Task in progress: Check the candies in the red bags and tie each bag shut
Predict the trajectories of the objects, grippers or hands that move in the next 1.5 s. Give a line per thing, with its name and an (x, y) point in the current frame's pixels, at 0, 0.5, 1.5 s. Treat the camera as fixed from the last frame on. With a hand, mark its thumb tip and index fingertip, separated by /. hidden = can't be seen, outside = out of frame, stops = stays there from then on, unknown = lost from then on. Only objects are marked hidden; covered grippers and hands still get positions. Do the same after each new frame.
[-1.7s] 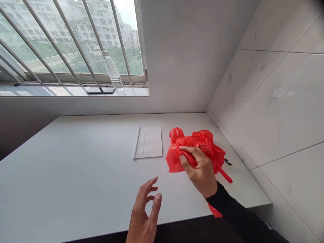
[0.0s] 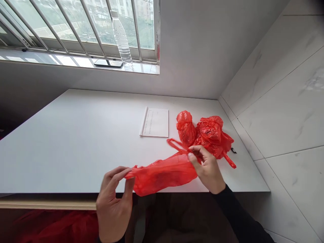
red plastic bag of candies: (162, 175) (153, 180) (156, 189)
left hand: (134, 177)/(135, 172) (142, 205)/(136, 197) (138, 192)/(138, 185)
right hand: (188, 155)/(187, 152) (166, 187)/(158, 185) (172, 182)/(168, 182)

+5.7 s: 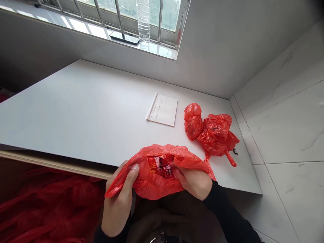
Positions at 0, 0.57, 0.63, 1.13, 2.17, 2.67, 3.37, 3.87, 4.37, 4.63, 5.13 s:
red plastic bag of candies: (159, 171) (163, 171) (163, 172) (163, 173) (181, 207) (148, 210) (170, 204) (175, 189) (161, 177) (156, 169) (153, 170)
left hand: (137, 169)/(138, 161) (142, 169)/(141, 156) (142, 169)/(140, 155) (149, 172)/(145, 155) (179, 184)/(175, 167) (210, 214)/(205, 218) (174, 156)/(187, 173) (174, 183)/(182, 181) (166, 168)/(169, 172) (144, 171)/(152, 156) (145, 170)/(138, 163)

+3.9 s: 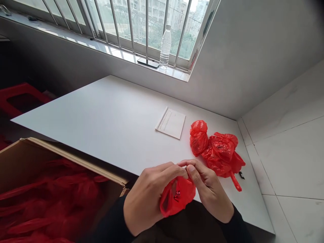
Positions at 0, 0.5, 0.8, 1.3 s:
red plastic bag of candies: (178, 194) (167, 180) (162, 175) (159, 176)
left hand: (179, 188)/(186, 187) (172, 173)/(175, 176) (151, 174)/(160, 161) (152, 174)/(145, 167)
right hand: (190, 166)/(178, 164) (186, 169)/(181, 170) (186, 168)/(184, 173) (175, 183)/(171, 172)

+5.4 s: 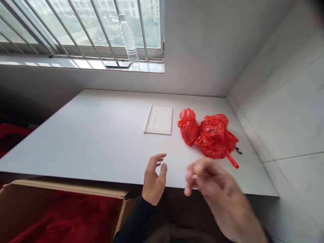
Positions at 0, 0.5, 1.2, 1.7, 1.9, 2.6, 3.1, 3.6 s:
red plastic bag of candies: (188, 127) (190, 124) (175, 157) (172, 160) (171, 163) (169, 163) (159, 166) (162, 176)
left hand: (166, 163)/(167, 156) (188, 129)/(182, 126) (169, 174)/(170, 166) (149, 162)/(149, 158) (162, 163)/(162, 152) (150, 162)/(150, 158) (142, 164)/(144, 160) (153, 172)/(146, 167)
right hand: (196, 174)/(190, 175) (192, 169)/(196, 195) (186, 159)/(182, 155) (199, 155)/(195, 156) (183, 161)/(186, 156) (196, 151)/(197, 154) (178, 170)/(172, 161) (184, 178)/(177, 170)

